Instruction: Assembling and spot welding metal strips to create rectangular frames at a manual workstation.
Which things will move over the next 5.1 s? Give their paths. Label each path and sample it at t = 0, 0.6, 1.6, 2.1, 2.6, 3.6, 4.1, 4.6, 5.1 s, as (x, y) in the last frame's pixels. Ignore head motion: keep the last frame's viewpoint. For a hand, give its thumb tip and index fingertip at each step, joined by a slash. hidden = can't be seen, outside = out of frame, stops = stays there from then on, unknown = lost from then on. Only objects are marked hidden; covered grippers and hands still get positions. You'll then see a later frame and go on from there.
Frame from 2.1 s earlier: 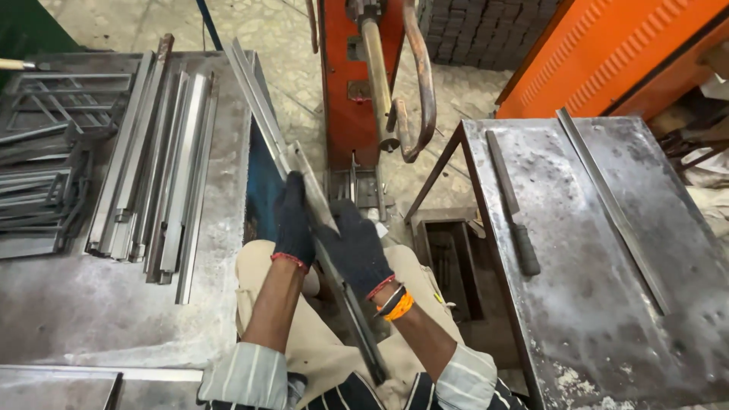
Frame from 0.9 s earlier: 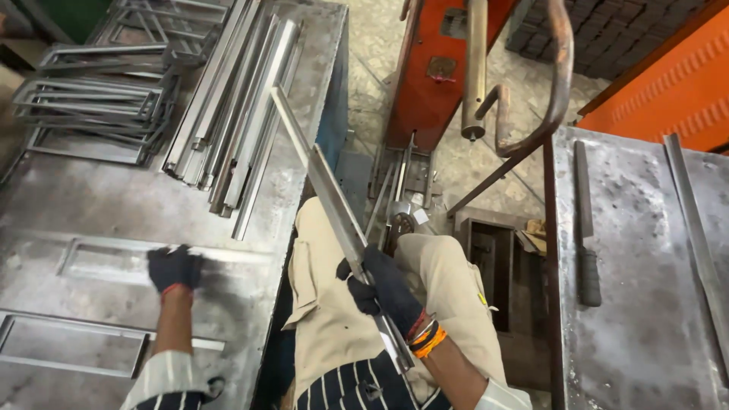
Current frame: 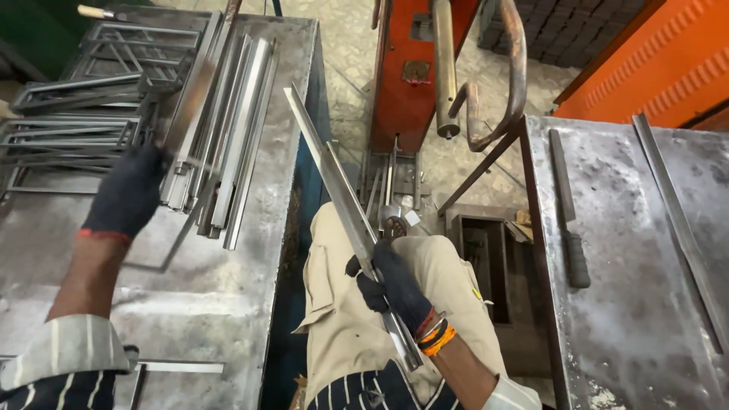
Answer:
flat metal jig plate with thin rod: (352, 207) (359, 193) (514, 212) (505, 226) hidden hidden hidden hidden (327, 258)
long metal strip: (350, 225) (359, 210) (511, 243) (511, 247) (513, 205) (515, 214) (503, 259) (481, 242) (275, 228)
metal strip with rectangular frame: (157, 199) (316, 190) (531, 219) (507, 218) (534, 173) (529, 173) (498, 226) (470, 213) (234, 224)
left hand: (157, 166)/(162, 157) (281, 113)/(281, 80) (446, 207)/(435, 144) (440, 228)/(432, 170) (463, 158)/(466, 150) (461, 160)/(462, 149) (446, 220)/(457, 216) (422, 207)/(428, 205) (247, 217)/(241, 217)
right hand: (382, 239)/(354, 274) (378, 259)/(363, 280) (503, 281)/(478, 313) (496, 305)/(474, 338) (509, 239)/(488, 241) (511, 242)/(479, 258) (478, 316)/(478, 288) (472, 265)/(454, 251) (347, 289)/(362, 287)

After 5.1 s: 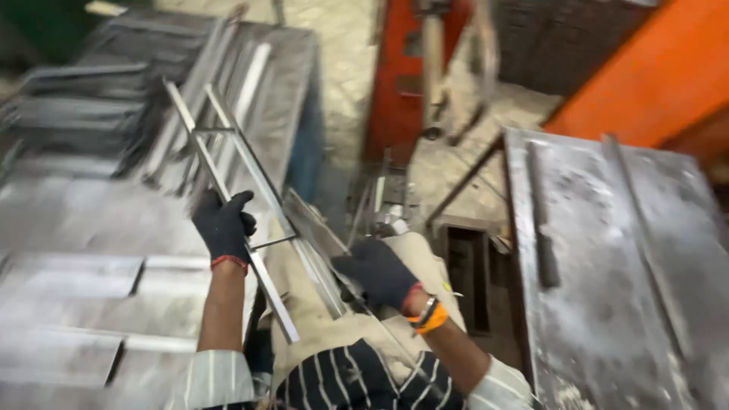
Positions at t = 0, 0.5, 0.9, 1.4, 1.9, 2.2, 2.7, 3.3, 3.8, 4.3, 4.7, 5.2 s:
flat metal jig plate with thin rod: (319, 237) (275, 221) (320, 192) (359, 198) (337, 217) (353, 164) (329, 166) (265, 221) (291, 225) (304, 214) (318, 198) (332, 187)
long metal strip: (273, 203) (94, 342) (30, 345) hidden hidden hidden hidden hidden hidden hidden hidden hidden
metal strip with rectangular frame: (237, 191) (38, 361) (11, 385) hidden hidden hidden hidden hidden hidden hidden hidden hidden
long metal strip: hidden (235, 134) (235, 134) (261, 161) (300, 173) (345, 151) (316, 174) (246, 238) (267, 233) (286, 218) (303, 205) (326, 198)
metal strip with rectangular frame: (71, 276) (71, 276) (71, 276) (71, 276) (71, 276) (71, 276) (71, 276) (71, 276) (75, 260) (138, 274) (141, 184) (287, 175)
left hand: (248, 194)/(242, 194) (36, 365)/outside (200, 243)/(190, 238) (252, 249)/(254, 245) (304, 197)/(317, 203) (341, 215)/(354, 224) (309, 156)/(324, 156) (234, 202)/(260, 210) (177, 264)/(153, 265) (174, 251)/(175, 248) (137, 166)/(135, 157) (270, 131)/(271, 122)
right hand: (336, 266)/(350, 268) (293, 243)/(280, 243) (320, 219)/(314, 213) (358, 218)/(351, 208) (337, 240)/(337, 232) (353, 195)/(371, 181) (332, 194)/(341, 177) (307, 245)/(282, 282) (328, 243)/(304, 280) (343, 236)/(317, 271) (353, 230)/(325, 262) (356, 244)/(323, 258)

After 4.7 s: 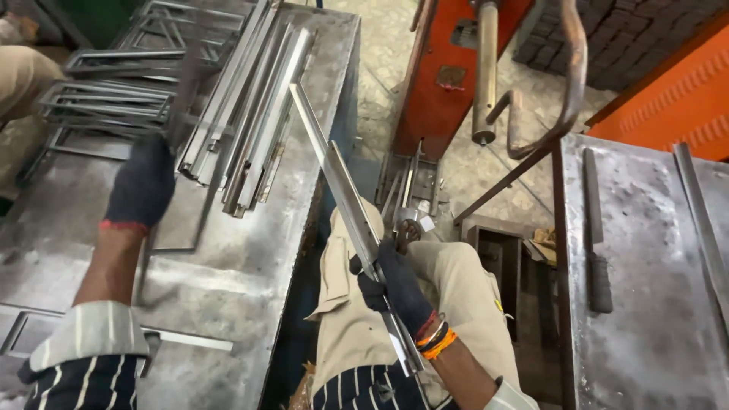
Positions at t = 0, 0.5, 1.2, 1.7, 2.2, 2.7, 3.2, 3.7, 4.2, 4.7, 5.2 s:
flat metal jig plate with thin rod: (353, 205) (372, 197) (473, 211) (563, 223) hidden hidden hidden hidden hidden (498, 208) (316, 269)
long metal strip: (352, 228) (385, 230) (555, 275) (618, 262) (614, 251) (611, 199) (595, 160) (626, 267) (607, 302) (528, 261) (259, 249)
metal strip with rectangular frame: (177, 182) (330, 187) (521, 228) (588, 213) (560, 200) (586, 150) (581, 107) (570, 207) (542, 246) (486, 206) (214, 240)
left hand: (171, 159)/(169, 150) (308, 131)/(308, 121) (444, 219)/(436, 172) (488, 206)/(488, 159) (477, 207)/(474, 170) (507, 157)/(507, 135) (518, 115)/(514, 104) (491, 208)/(498, 187) (477, 237)/(485, 216) (434, 206)/(440, 184) (220, 232)/(213, 229)
right hand: (388, 241)/(357, 272) (394, 259)/(357, 270) (496, 305)/(472, 284) (549, 290)/(513, 319) (534, 298)/(500, 335) (551, 234)/(538, 210) (554, 185)/(536, 191) (531, 289)/(516, 299) (514, 330)/(507, 303) (467, 246)/(456, 266) (337, 281)/(340, 297)

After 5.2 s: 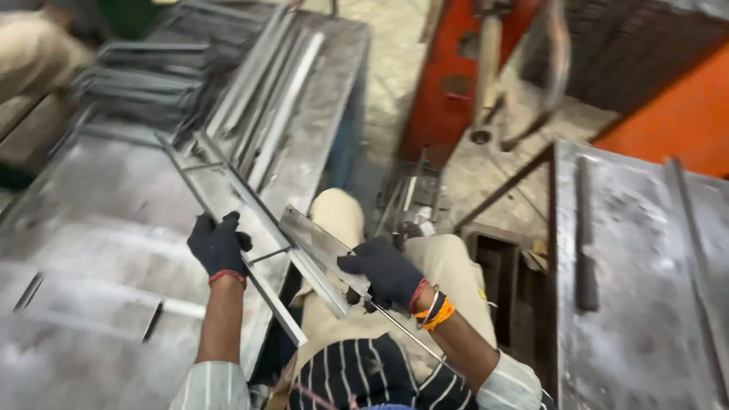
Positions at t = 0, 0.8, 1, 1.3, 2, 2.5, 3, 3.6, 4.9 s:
flat metal jig plate with thin rod: (322, 248) (330, 219) (350, 210) (376, 211) (375, 206) (396, 170) (440, 130) (367, 192) (364, 203)
long metal strip: (271, 225) (97, 311) stops
metal strip with rectangular frame: (230, 216) (93, 344) stops
long tarnished metal strip: (305, 125) (305, 125) (305, 125) (307, 114) (320, 178) (377, 167) (418, 151) (358, 210) (364, 229)
metal strip with rectangular frame: (89, 305) (89, 305) (89, 305) (89, 305) (89, 305) (89, 305) (89, 305) (89, 305) (231, 239)
left hand: (234, 215)/(229, 212) (216, 253)/(195, 241) (275, 207)/(270, 194) (269, 169)/(267, 172) (326, 193)/(330, 198) (369, 176)/(380, 202) (405, 230)/(402, 242) (346, 162)/(360, 162) (257, 227)/(257, 221)
right hand: (342, 260)/(344, 276) (343, 231)/(337, 251) (362, 224)/(355, 244) (389, 226)/(378, 243) (377, 226)/(371, 218) (399, 213)/(411, 206) (433, 193)/(435, 179) (400, 236)/(379, 224) (394, 235)/(368, 263)

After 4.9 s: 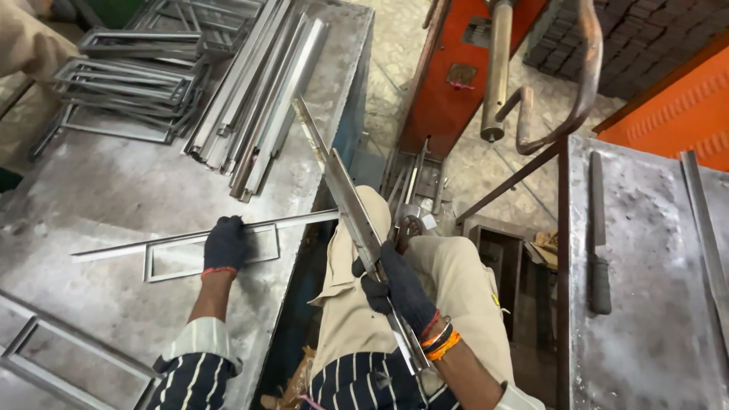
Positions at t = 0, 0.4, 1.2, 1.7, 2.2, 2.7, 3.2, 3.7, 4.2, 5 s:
flat metal jig plate with thin rod: (354, 208) (373, 203) (414, 181) (451, 183) (533, 233) (560, 219) (547, 233) hidden hidden hidden
long tarnished metal strip: (355, 233) (374, 226) (417, 213) (443, 201) (525, 257) (542, 238) (540, 253) (546, 195) (559, 149) (523, 238)
metal strip with rectangular frame: (212, 249) (217, 212) (402, 167) (479, 193) (593, 247) (624, 211) (619, 215) (624, 135) (620, 86) (586, 214)
left hand: (243, 229)/(243, 223) (238, 188)/(239, 187) (356, 103)/(358, 78) (388, 142)/(396, 145) (463, 211)/(461, 162) (486, 190)/(492, 146) (487, 205)/(482, 160) (488, 175)/(494, 160) (519, 120)/(519, 124) (478, 215)/(483, 196)
right hand: (387, 242)/(359, 272) (398, 243)/(372, 270) (424, 248)/(405, 260) (452, 246)/(435, 259) (517, 316)/(492, 337) (542, 293)/(510, 319) (526, 308)/(489, 342) (545, 232)/(513, 255) (568, 174)/(543, 195) (515, 284)/(501, 262)

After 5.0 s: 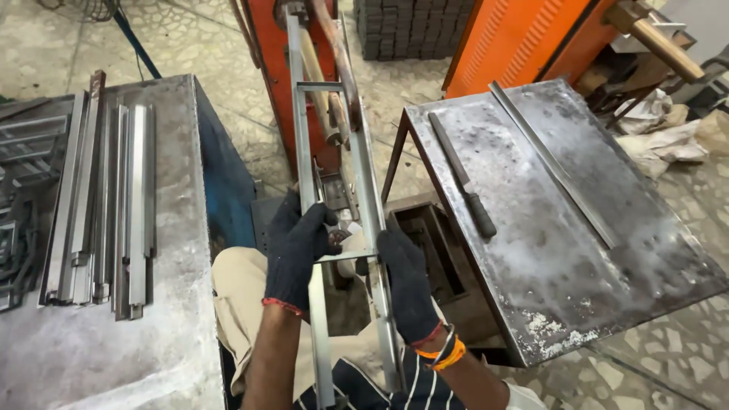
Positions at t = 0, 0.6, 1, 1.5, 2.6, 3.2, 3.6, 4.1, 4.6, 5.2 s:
flat metal jig plate with thin rod: hidden hidden hidden (264, 211) (318, 241) (325, 267) (339, 266) (321, 255) (298, 241) (264, 271)
long tarnished metal strip: (368, 205) (369, 229) (364, 227) (270, 240) (306, 244) (312, 257) (326, 255) (274, 284) (292, 278) (233, 308)
metal strip with rectangular frame: (327, 173) (330, 198) (324, 195) (222, 226) (266, 236) (268, 247) (289, 246) (236, 286) (247, 278) (180, 322)
left hand: (321, 205)/(322, 188) (318, 235)/(314, 205) (313, 232)/(317, 222) (229, 257)/(228, 245) (266, 262)/(226, 249) (277, 147)/(243, 145) (292, 151)/(277, 146) (274, 180)/(261, 179) (229, 172)/(208, 186) (123, 243)/(100, 256)
right hand: (387, 243)/(373, 232) (374, 292)/(375, 264) (376, 286)/(375, 261) (273, 251)/(298, 260) (274, 169)/(292, 172) (274, 181)/(277, 181) (295, 183)/(298, 185) (290, 193)/(290, 191) (267, 218)/(265, 210) (270, 291)/(252, 265)

